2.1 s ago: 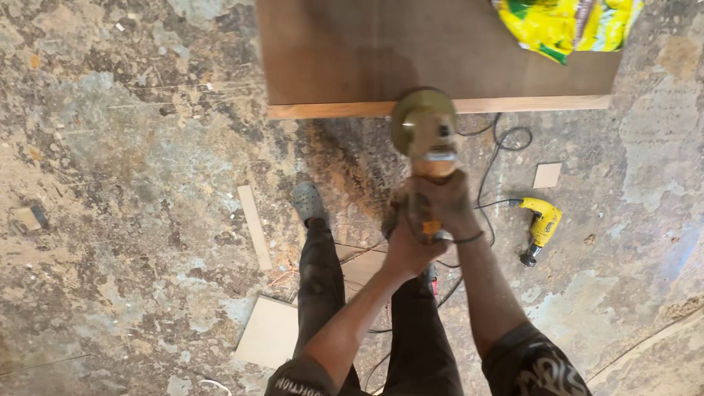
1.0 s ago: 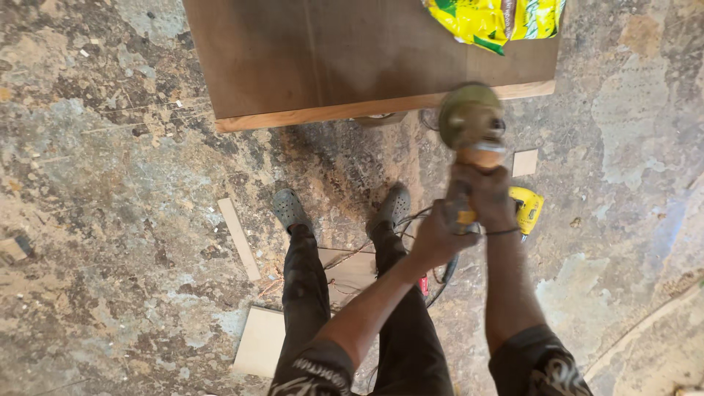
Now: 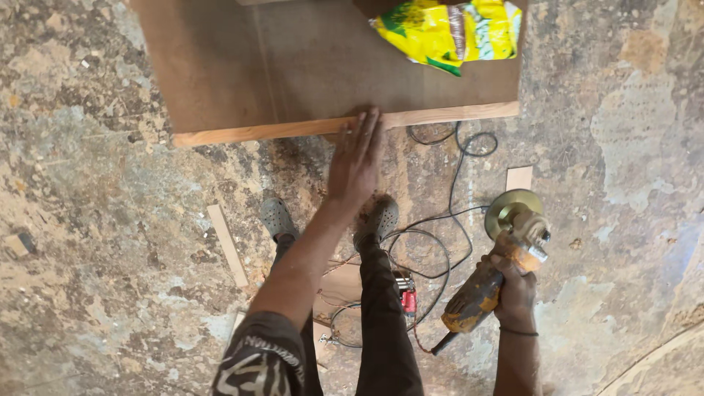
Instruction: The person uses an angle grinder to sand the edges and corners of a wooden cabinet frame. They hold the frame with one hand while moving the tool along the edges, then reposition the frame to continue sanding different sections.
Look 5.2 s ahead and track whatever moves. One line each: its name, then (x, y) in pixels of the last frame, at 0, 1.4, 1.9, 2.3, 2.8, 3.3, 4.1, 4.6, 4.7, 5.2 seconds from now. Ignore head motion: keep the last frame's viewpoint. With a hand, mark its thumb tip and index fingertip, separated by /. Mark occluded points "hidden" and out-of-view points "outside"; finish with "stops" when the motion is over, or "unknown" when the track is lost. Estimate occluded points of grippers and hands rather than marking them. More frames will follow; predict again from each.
orange angle grinder: (505, 262) (337, 194) (406, 192) (328, 202) (433, 197) (371, 198) (567, 242) (509, 250) (499, 247) (405, 204)
left hand: (374, 146)/(380, 114) (359, 271)/(339, 233) (407, 270)/(389, 235) (359, 273)/(344, 243) (431, 275)/(409, 236) (403, 269)/(375, 225) (446, 186)/(443, 150) (358, 159)/(372, 126) (343, 160)/(354, 126) (418, 286)/(393, 235)
right hand: (498, 261)/(501, 245) (313, 216)/(325, 204) (385, 204)/(389, 204) (308, 225)/(320, 216) (409, 206)/(411, 204) (350, 218)/(363, 205) (560, 242)/(563, 225) (508, 249)/(509, 233) (495, 245)/(497, 231) (384, 220)/(390, 217)

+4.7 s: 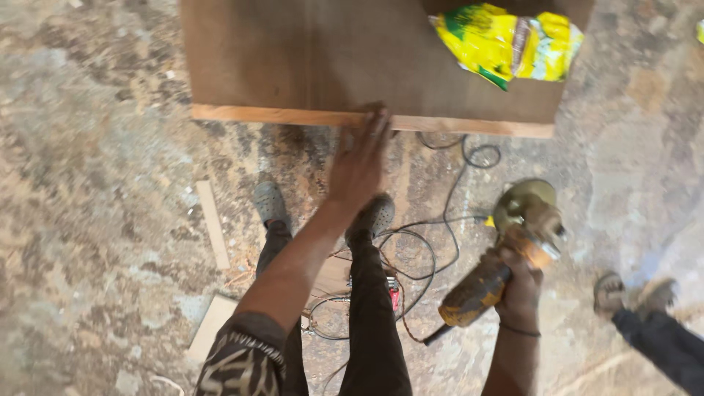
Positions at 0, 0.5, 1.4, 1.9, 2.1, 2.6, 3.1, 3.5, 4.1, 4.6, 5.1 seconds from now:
orange angle grinder: (508, 255) (429, 204) (468, 203) (463, 201) (529, 207) (521, 204) (423, 188) (294, 178) (302, 186) (453, 216) (449, 251)
left hand: (368, 149)/(388, 116) (436, 287)/(410, 233) (464, 277)/(445, 234) (476, 275)/(458, 237) (521, 282)/(494, 244) (511, 281)/(484, 245) (423, 266)/(403, 233) (313, 256)/(298, 217) (320, 261)/(303, 217) (395, 256)/(381, 206) (296, 155)/(301, 114)
right hand: (507, 253)/(507, 239) (406, 217)/(411, 214) (442, 215)/(445, 212) (441, 214)/(447, 208) (515, 211)/(513, 209) (506, 212)/(504, 206) (404, 199)/(407, 194) (265, 193)/(279, 188) (272, 198)/(284, 192) (442, 213)/(444, 207) (444, 250)/(447, 239)

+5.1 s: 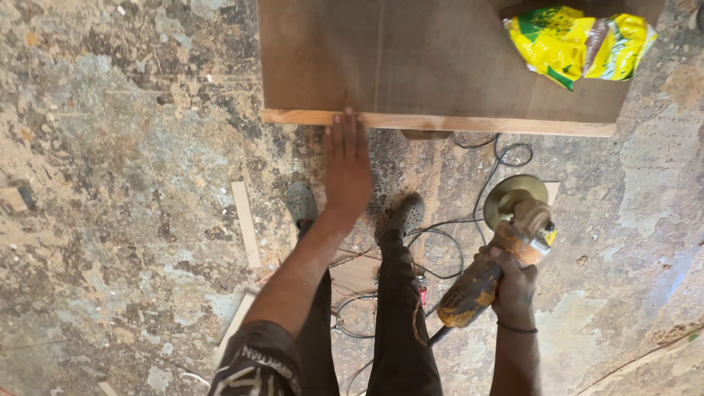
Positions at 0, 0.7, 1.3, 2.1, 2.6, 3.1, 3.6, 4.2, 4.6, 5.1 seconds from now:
orange angle grinder: (502, 252) (503, 251) (404, 209) (352, 190) (439, 261) (518, 277) (583, 277) (598, 250) (592, 243) (600, 216)
wooden drawer: hidden hidden hidden hidden hidden hidden hidden hidden (369, 159) (369, 180)
left hand: (350, 159)/(358, 118) (300, 142)/(293, 100) (271, 173)/(240, 147) (294, 283)/(279, 261) (427, 333)/(435, 311) (506, 341)/(485, 309) (417, 168)/(397, 132) (412, 140)/(405, 110) (404, 190)/(394, 180) (397, 235)/(390, 221)
right hand: (497, 251)/(498, 240) (495, 254)/(497, 238) (388, 220)/(396, 206) (334, 201)/(340, 195) (434, 272)/(430, 246) (511, 282)/(504, 267) (587, 274)/(574, 259) (598, 250)/(587, 234) (589, 245)/(577, 231) (598, 219)/(587, 205)

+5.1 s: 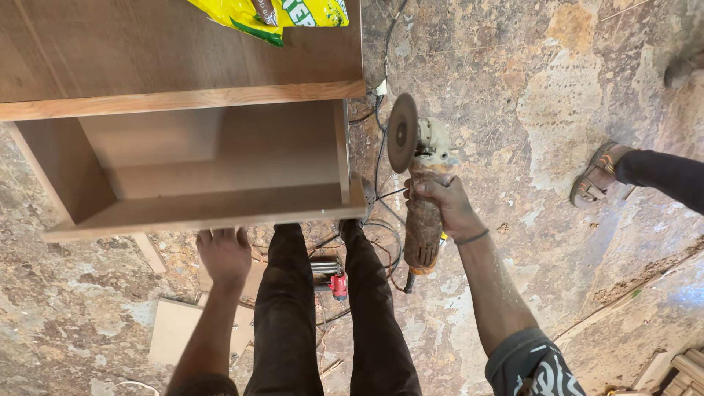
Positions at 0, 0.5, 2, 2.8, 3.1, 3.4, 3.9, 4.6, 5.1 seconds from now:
orange angle grinder: (425, 185) (410, 171) (408, 175) (406, 171) (408, 167) (409, 163) (407, 177) (408, 170) (407, 162)
left hand: (241, 228)/(229, 214) (250, 206)/(247, 202) (278, 51)/(260, 52) (277, 56)/(259, 57) (279, 53)/(261, 54) stops
right hand: (419, 188)/(414, 174) (400, 173)/(396, 158) (394, 179)/(392, 162) (395, 174)/(393, 161) (399, 173)/(396, 160) (401, 171)/(398, 157) (396, 181)/(394, 170) (397, 174)/(394, 160) (398, 168)/(396, 155)

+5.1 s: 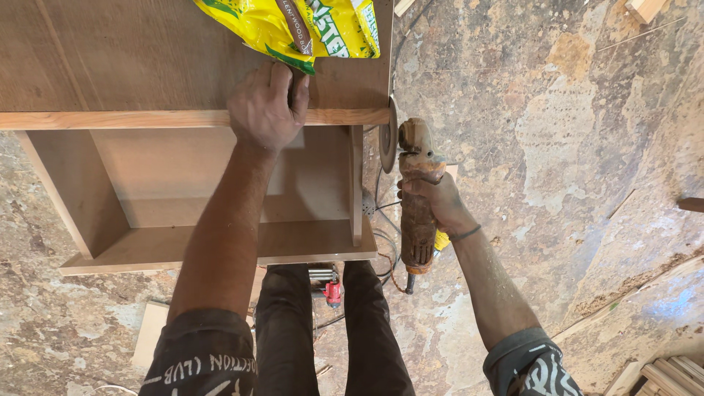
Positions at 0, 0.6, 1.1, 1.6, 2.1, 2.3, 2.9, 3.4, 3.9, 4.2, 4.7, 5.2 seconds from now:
orange angle grinder: (417, 183) (410, 211) (410, 201) (415, 191) (420, 187) (421, 189) (419, 191) (419, 185) (418, 181) (416, 195) (417, 196) (422, 186)
left hand: (305, 74)/(290, 74) (297, 83)/(278, 84) (288, 89)/(271, 93) (301, 82)/(285, 83) (305, 78)/(289, 80) stops
right hand: (408, 188)/(406, 175) (400, 211)/(399, 195) (397, 204)/(397, 186) (402, 197)/(402, 181) (409, 194)/(408, 180) (409, 197)/(408, 183) (409, 197)/(407, 183) (409, 191)/(407, 180) (408, 187)/(407, 174) (406, 201)/(406, 189) (406, 204)/(406, 187) (411, 195)/(410, 178)

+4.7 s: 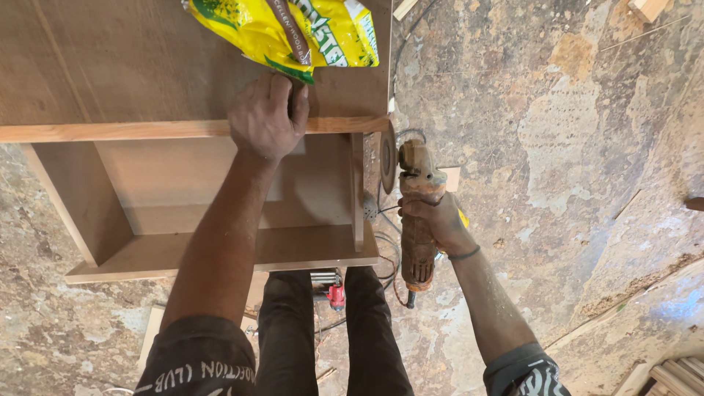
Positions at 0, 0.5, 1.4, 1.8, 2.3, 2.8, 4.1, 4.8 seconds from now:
orange angle grinder: (418, 201) (422, 191) (426, 216) (457, 252) (454, 249) (425, 201) (420, 196) (416, 201)
left hand: (304, 86)/(287, 89) (306, 83)/(289, 87) (305, 99)/(290, 98) (364, 132)/(373, 112) (351, 127)/(367, 117) (304, 126)/(314, 105) (307, 122)/(327, 102) (307, 124)/(327, 101)
right hand: (407, 210)/(406, 192) (411, 201)/(410, 183) (416, 218)/(415, 205) (454, 249)/(452, 237) (451, 248)/(445, 234) (417, 207)/(413, 191) (408, 204)/(407, 190) (407, 210)/(406, 193)

